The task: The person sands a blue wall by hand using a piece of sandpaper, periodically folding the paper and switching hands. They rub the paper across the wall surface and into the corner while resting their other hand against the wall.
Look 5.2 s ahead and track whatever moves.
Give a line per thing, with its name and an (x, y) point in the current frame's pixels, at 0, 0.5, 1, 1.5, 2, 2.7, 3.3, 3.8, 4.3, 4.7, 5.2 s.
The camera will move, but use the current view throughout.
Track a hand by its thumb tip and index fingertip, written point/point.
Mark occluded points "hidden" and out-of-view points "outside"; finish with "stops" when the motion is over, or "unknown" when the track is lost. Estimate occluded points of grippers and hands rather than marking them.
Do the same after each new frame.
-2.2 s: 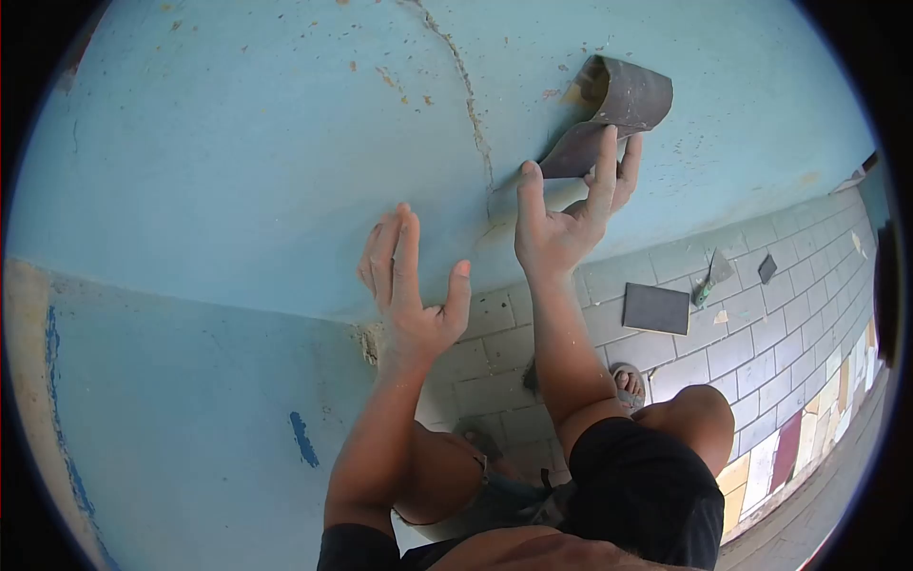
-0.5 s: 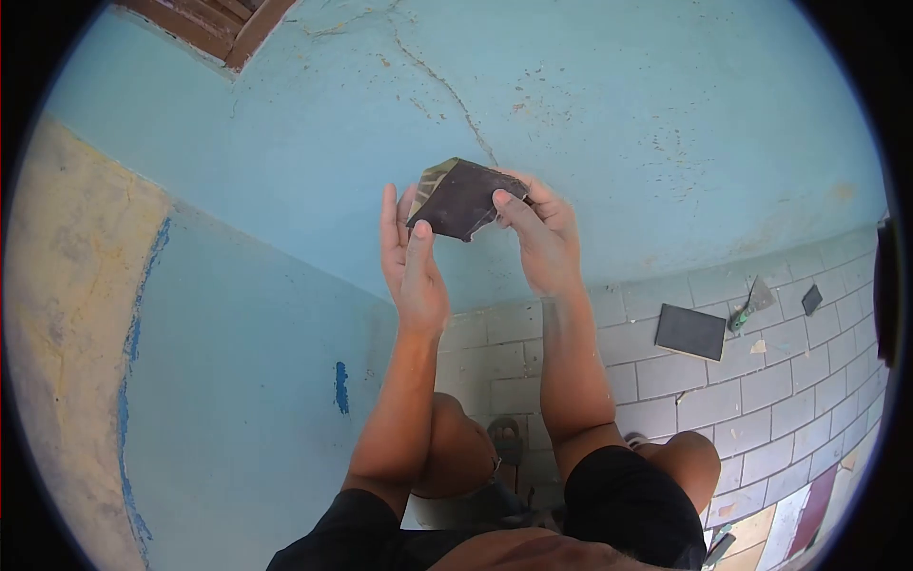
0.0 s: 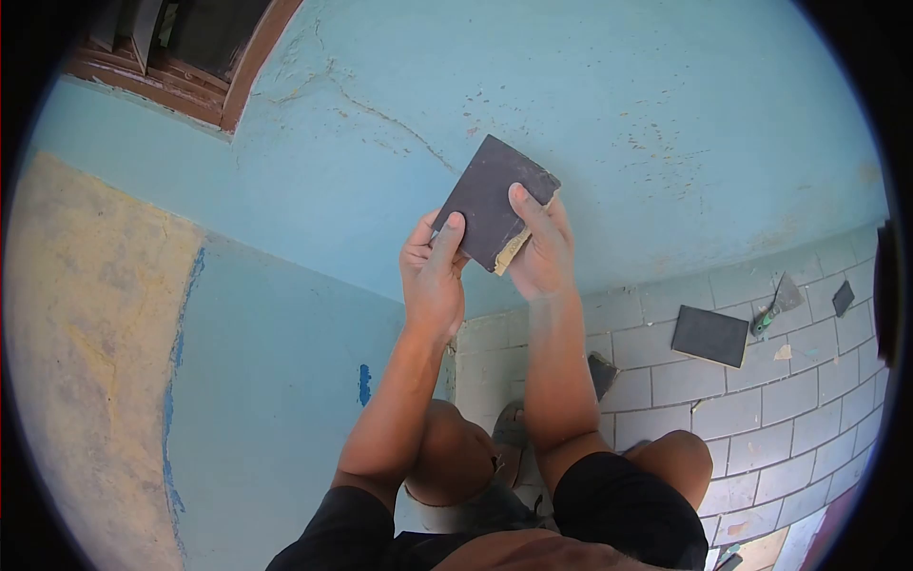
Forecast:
folded dark gray sandpaper sheet: (494, 201) (534, 210) (601, 191) (564, 198) (540, 217) (620, 139) (570, 218) (633, 192) (632, 199) (640, 201) (611, 201)
left hand: (447, 217)/(458, 205) (414, 249)/(436, 241) (405, 240)/(385, 219) (403, 245)/(377, 223) (418, 238)/(396, 216) (435, 242)/(421, 218) (416, 241)/(400, 218) (441, 246)/(413, 218) (444, 241)/(408, 217) (435, 247)/(409, 220) (442, 248)/(423, 222)
right hand: (520, 182)/(502, 165) (528, 199)/(540, 184) (572, 181)/(609, 178) (537, 199)/(570, 184) (506, 219)/(549, 201) (581, 140)/(636, 127) (527, 215)/(584, 214) (604, 185)/(651, 183) (611, 187)/(660, 194) (625, 184)/(651, 199) (581, 194)/(610, 188)

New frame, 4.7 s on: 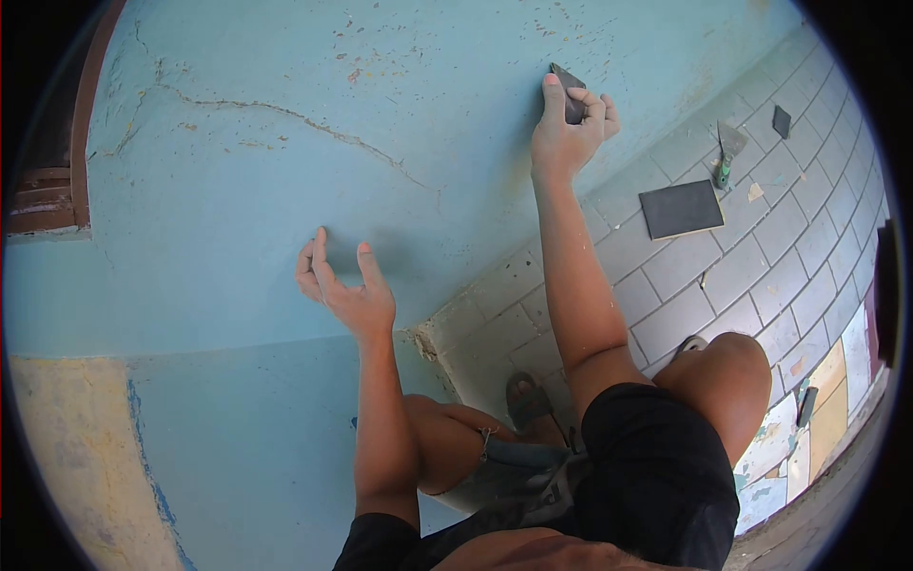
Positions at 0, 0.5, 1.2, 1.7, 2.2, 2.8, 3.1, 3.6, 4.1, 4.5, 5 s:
folded dark gray sandpaper sheet: (568, 96) (537, 108) (488, 186) (503, 173) (575, 134) (561, 116) (532, 120) (480, 181) (539, 110) (428, 185) (387, 221)
left hand: (364, 248)/(321, 231) (373, 245)/(337, 224) (389, 222)/(299, 228) (408, 226)/(302, 230) (408, 235)/(315, 222) (395, 248)/(294, 240) (392, 233)/(297, 233) (415, 225)/(324, 220) (427, 241)/(345, 218) (398, 218)/(386, 185) (364, 234)/(380, 236)
right hand: (546, 82)/(577, 91) (501, 114)/(530, 95) (460, 193)/(512, 173) (478, 183)/(524, 164) (588, 136)/(594, 150) (551, 114)/(581, 103) (508, 137)/(543, 111) (450, 192)/(487, 161) (571, 110)/(544, 106) (439, 134)/(447, 150) (397, 262)/(396, 214)

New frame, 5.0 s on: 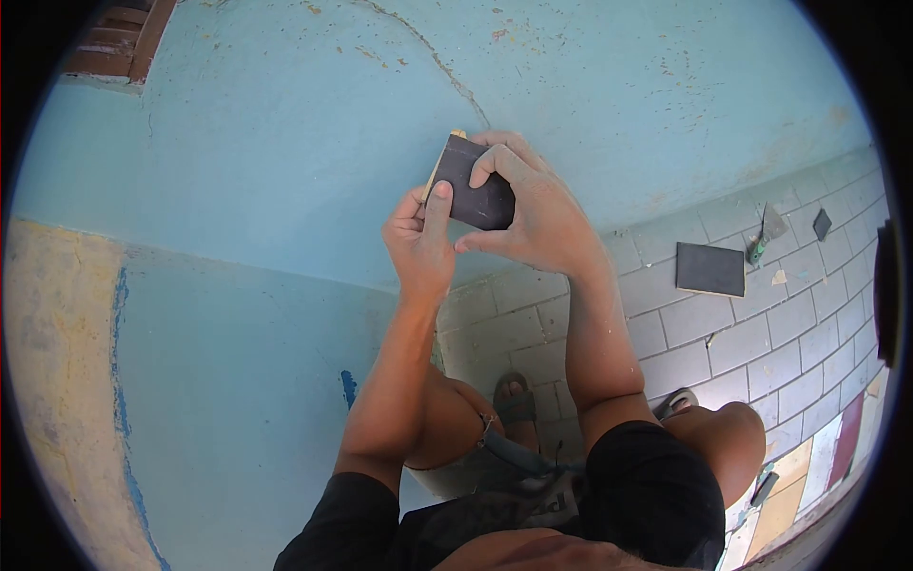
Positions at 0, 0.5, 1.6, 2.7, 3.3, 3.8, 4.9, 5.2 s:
folded dark gray sandpaper sheet: (471, 183) (442, 217) (193, 201) (123, 185) (202, 115) (138, 222) (164, 207) (274, 241)
left hand: (440, 188)/(453, 196) (412, 190)/(435, 160) (215, 163)/(170, 187) (133, 158)/(102, 194) (210, 116)/(157, 106) (156, 179)/(126, 196) (166, 171)/(137, 207) (258, 226)/(268, 249)
right hand: (469, 226)/(489, 179) (454, 201)/(460, 179) outside outside outside outside outside outside

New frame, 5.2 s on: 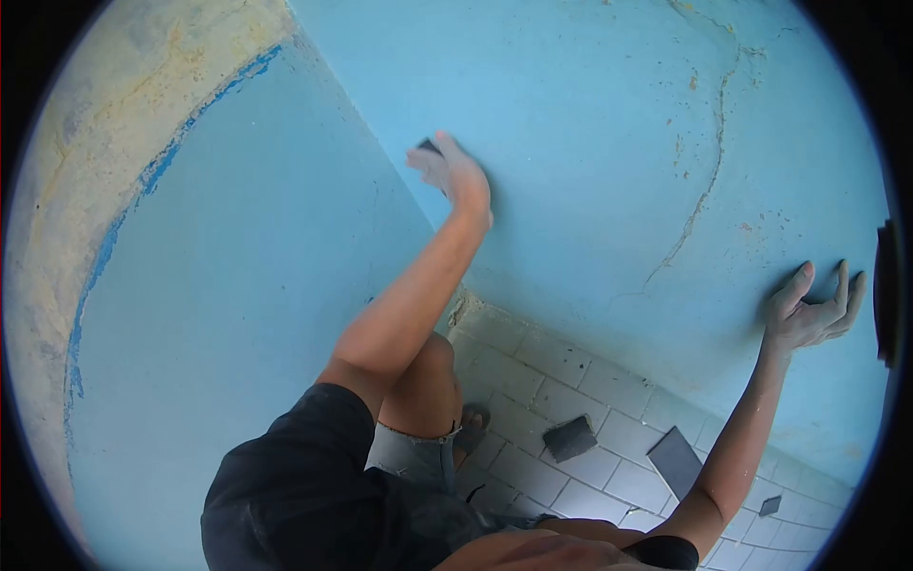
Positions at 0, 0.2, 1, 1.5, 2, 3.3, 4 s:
folded dark gray sandpaper sheet: (431, 157) (419, 85) (461, 162) (518, 187) (454, 166) (628, 245) (630, 246)
left hand: (436, 135)/(415, 155) (452, 69)/(396, 69) (506, 158)/(445, 140) (579, 224)/(529, 174) (457, 162)/(426, 150) (575, 258)/(581, 236) (586, 301)/(581, 271)

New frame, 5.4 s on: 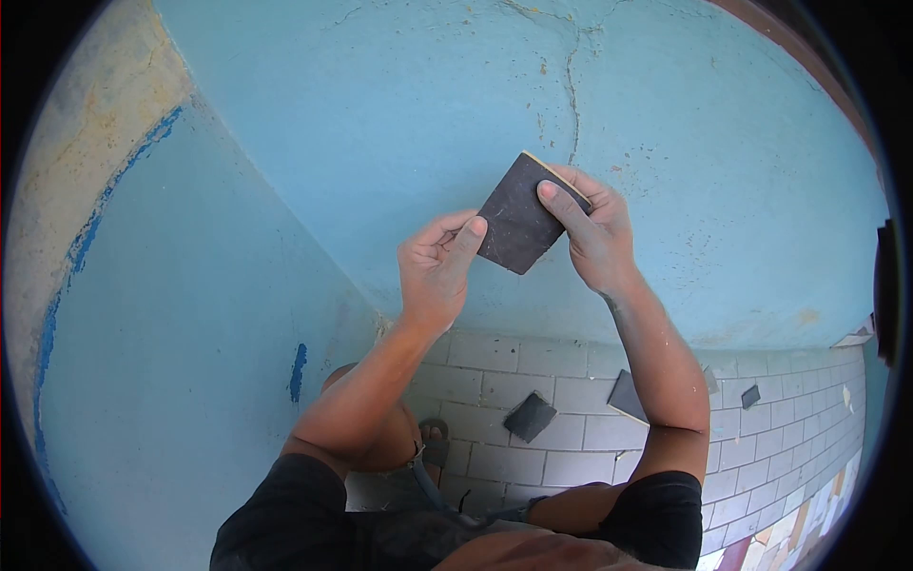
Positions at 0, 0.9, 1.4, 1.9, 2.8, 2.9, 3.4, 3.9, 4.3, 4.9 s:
folded dark gray sandpaper sheet: (528, 211) (530, 213) (519, 228) (512, 232) (469, 238) (471, 241) (491, 238) (488, 242) (501, 233) (569, 188)
left hand: (479, 223)/(488, 213) (487, 228)/(497, 231) (480, 224)/(488, 228) (475, 219)/(484, 221) (441, 209)/(467, 216) (444, 210)/(470, 216) (462, 217)/(488, 222) (468, 224)/(486, 228) (467, 221)/(489, 223) (370, 184)/(385, 180)
right hand: (545, 184)/(525, 173) (530, 192)/(530, 169) (507, 219)/(515, 196) (518, 203)/(516, 205) (461, 271)/(470, 205) (459, 261)/(468, 205) (483, 240)/(486, 203) (480, 255)/(487, 204) (493, 231)/(494, 197) (571, 189)/(581, 140)

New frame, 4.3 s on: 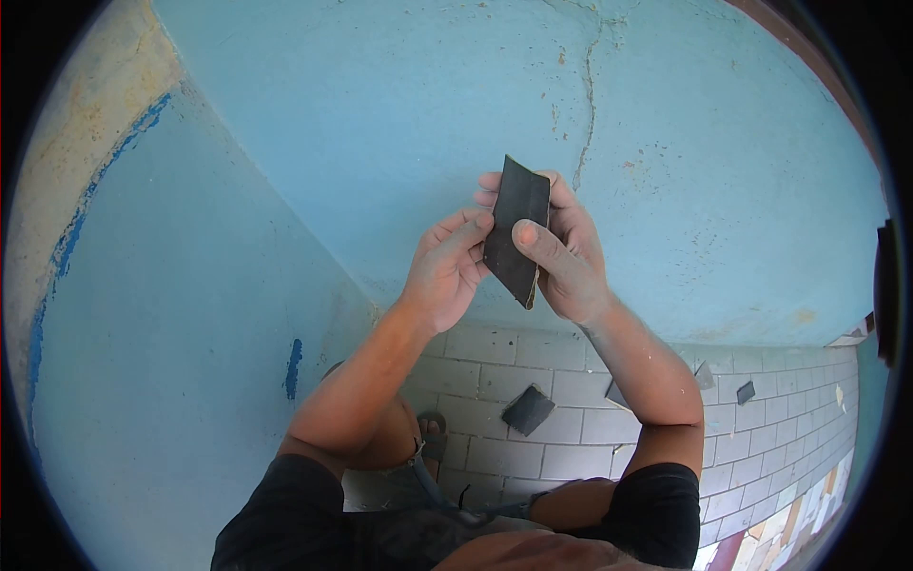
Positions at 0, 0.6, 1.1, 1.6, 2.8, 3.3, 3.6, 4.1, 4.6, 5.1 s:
folded dark gray sandpaper sheet: (516, 230) (589, 185) (517, 165) (504, 246) (507, 250) (503, 241) (578, 132) (545, 164) (515, 206) (475, 213)
left hand: (478, 215)/(501, 218) (372, 173)/(387, 170) (363, 165)/(351, 152) (352, 181)/(334, 162) (367, 188)/(333, 167) (373, 190)/(334, 169) (364, 195)/(331, 171) (361, 197)/(330, 171) (464, 219)/(465, 203) (449, 215)/(453, 221)
right hand: (513, 229)/(510, 191) (595, 188)/(601, 135) (474, 170)/(523, 148) (472, 246)/(498, 232) (485, 250)/(506, 237) (483, 243)/(510, 226) (542, 149)/(577, 124) (474, 173)/(552, 149) (508, 230)/(530, 200) (496, 203)/(511, 188)

